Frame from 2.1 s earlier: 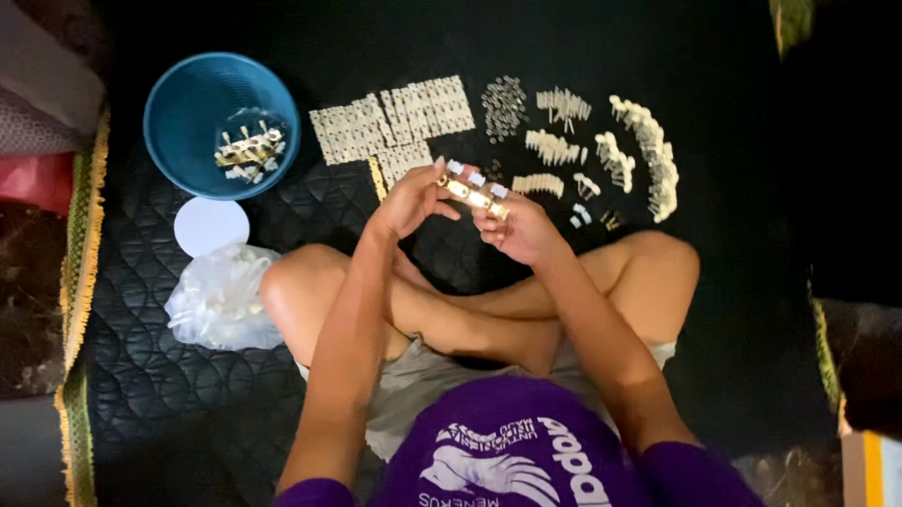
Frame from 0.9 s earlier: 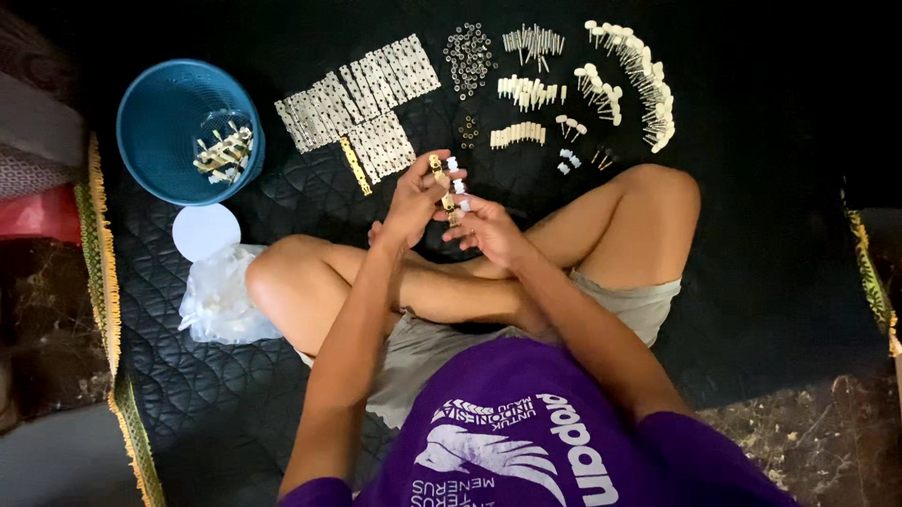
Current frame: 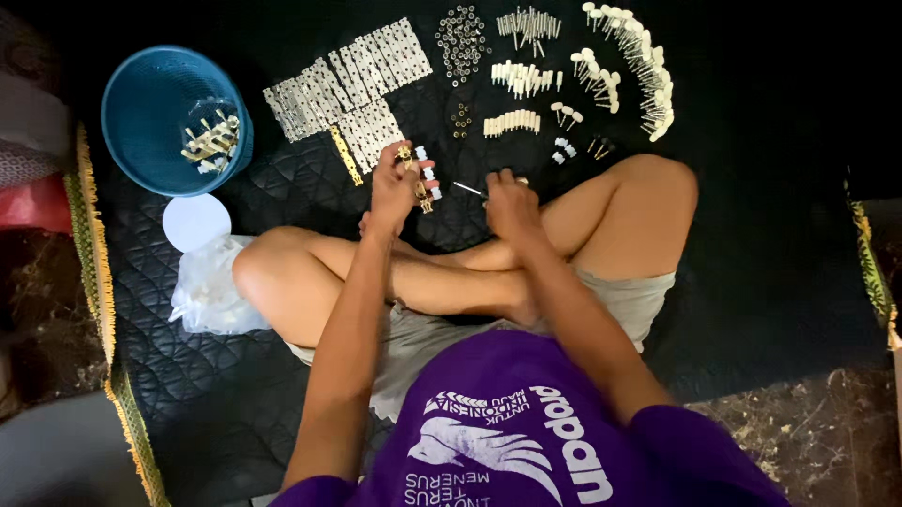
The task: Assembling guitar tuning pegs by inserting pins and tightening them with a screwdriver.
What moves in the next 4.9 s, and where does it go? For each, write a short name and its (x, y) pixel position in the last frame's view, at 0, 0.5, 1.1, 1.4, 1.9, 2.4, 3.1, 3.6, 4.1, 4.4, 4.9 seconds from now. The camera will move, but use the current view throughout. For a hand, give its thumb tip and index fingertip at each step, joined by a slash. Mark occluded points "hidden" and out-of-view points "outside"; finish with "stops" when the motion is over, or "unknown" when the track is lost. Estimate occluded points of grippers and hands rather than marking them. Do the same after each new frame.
gold tuning machine plate: (414, 179) (418, 182) (424, 181) (428, 181) (427, 181) (418, 169) (425, 172) (441, 185) stops
black-handled screwdriver: (483, 194) (493, 173) (489, 156) (473, 174) (461, 182) (449, 180) (448, 180) (456, 181) stops
white tuning key knob: (421, 152) (427, 159) (434, 158) (436, 158) (438, 159) (428, 156) (435, 160) (443, 165) stops
left hand: (414, 165)/(411, 144) (417, 171)/(418, 150) (427, 171)/(426, 151) (429, 170)/(430, 152) (428, 171)/(432, 152) (418, 164)/(422, 144) (426, 169)/(430, 152) (440, 181)/(450, 169) stops
right hand: (486, 207)/(493, 184) (501, 192)/(509, 171) (489, 165)/(490, 155) (470, 180)/(473, 174) (459, 187)/(464, 181) (449, 182)/(450, 181) (450, 194)/(450, 176) (459, 194)/(455, 176) (460, 185)/(472, 180) (454, 194)/(457, 181) (459, 179)/(471, 182)

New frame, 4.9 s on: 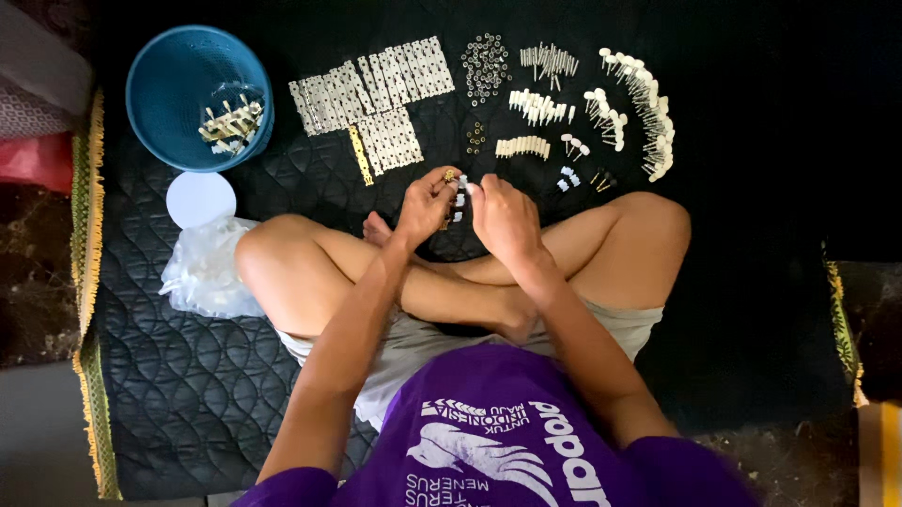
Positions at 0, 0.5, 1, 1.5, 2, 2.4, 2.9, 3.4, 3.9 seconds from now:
left hand: (454, 188)/(462, 176) (455, 188)/(463, 177) (453, 185)/(461, 174) (452, 187)/(461, 175) (454, 187)/(462, 177) (456, 187)/(464, 176) (455, 189)/(463, 177) (454, 182)/(462, 169) (443, 171)/(458, 171)

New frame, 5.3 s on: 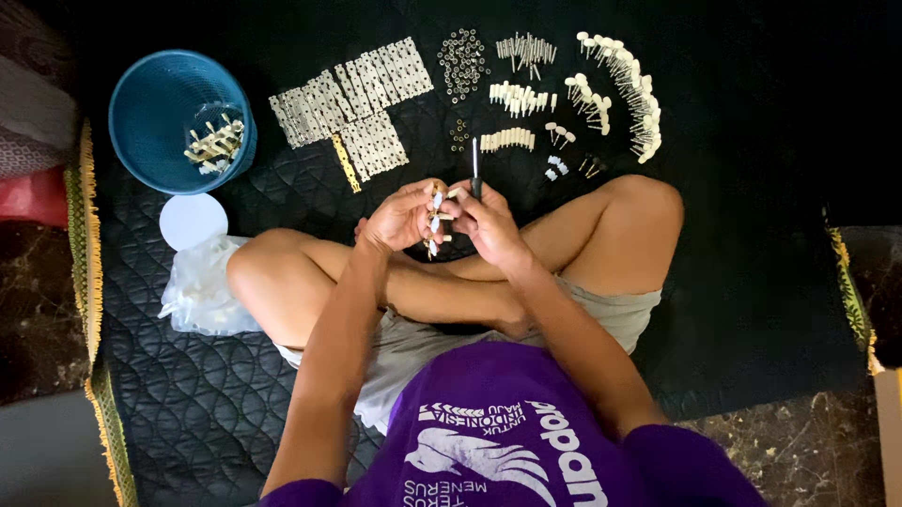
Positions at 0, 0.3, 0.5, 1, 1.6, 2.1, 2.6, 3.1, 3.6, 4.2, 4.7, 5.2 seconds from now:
gold tuning machine plate: (431, 220) (423, 204) (437, 206) (440, 203) (438, 200) (436, 217) (441, 228) (435, 212) (432, 193) (439, 208) (437, 201) (436, 191)
black-handled screwdriver: (476, 177) (495, 164) (529, 113) (520, 76) (522, 69) (452, 200) (464, 187) (449, 130) (467, 133) (462, 188) (546, 151) (547, 155)
white tuning key knob: (437, 200) (425, 177) (448, 181) (454, 179) (451, 175) (450, 180) (448, 185) (447, 190) (441, 168) (455, 186) (538, 159) (543, 165)
cream tuning post: (452, 193) (466, 181) (570, 135) hidden hidden hidden hidden hidden hidden hidden hidden hidden
left hand: (433, 187)/(440, 201) (417, 170)/(429, 176) (432, 175)/(443, 182) (439, 173)/(449, 181) (437, 168)/(451, 178) (439, 185)/(449, 187) (449, 199)/(459, 197) (442, 192)/(445, 186) (433, 194)/(438, 167) (446, 197)/(450, 183) stops
right hand: (455, 190)/(450, 190) (477, 176)/(472, 170) (518, 122)/(514, 127) (517, 88)/(527, 77) (513, 74)/(513, 78) (451, 204)/(444, 188) (453, 199)/(451, 196) (450, 140)/(451, 132) (453, 140)/(459, 141) (456, 194)/(451, 184) (536, 162)/(537, 153) (543, 164)/(546, 157)

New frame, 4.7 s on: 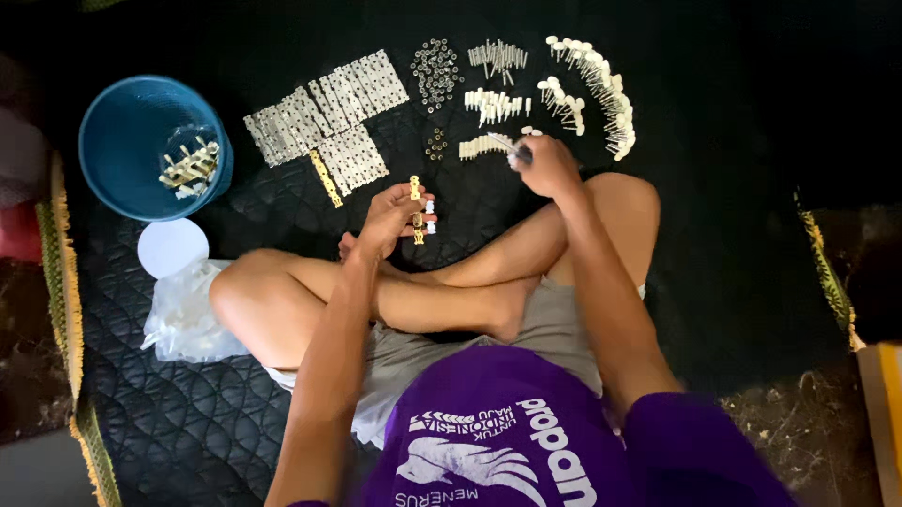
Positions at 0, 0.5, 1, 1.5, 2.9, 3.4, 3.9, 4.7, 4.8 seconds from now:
gold tuning machine plate: (417, 210) (416, 199) (402, 191) (392, 176) (399, 178) stops
black-handled screwdriver: (521, 154) (524, 157) (518, 159) (432, 198) (426, 207) (430, 199) stops
left hand: (425, 201)/(424, 191) (431, 205)/(423, 187) (411, 196)/(406, 181) (402, 183)/(396, 170) (400, 186)/(395, 170) (407, 193)/(401, 174) stops
right hand: (512, 165)/(513, 156) (520, 166)/(523, 159) (514, 167)/(520, 162) (432, 209)/(435, 196) (426, 213)/(421, 208) (428, 204)/(427, 192) (424, 210)/(423, 191) (426, 207)/(428, 192) (432, 200)/(439, 204)

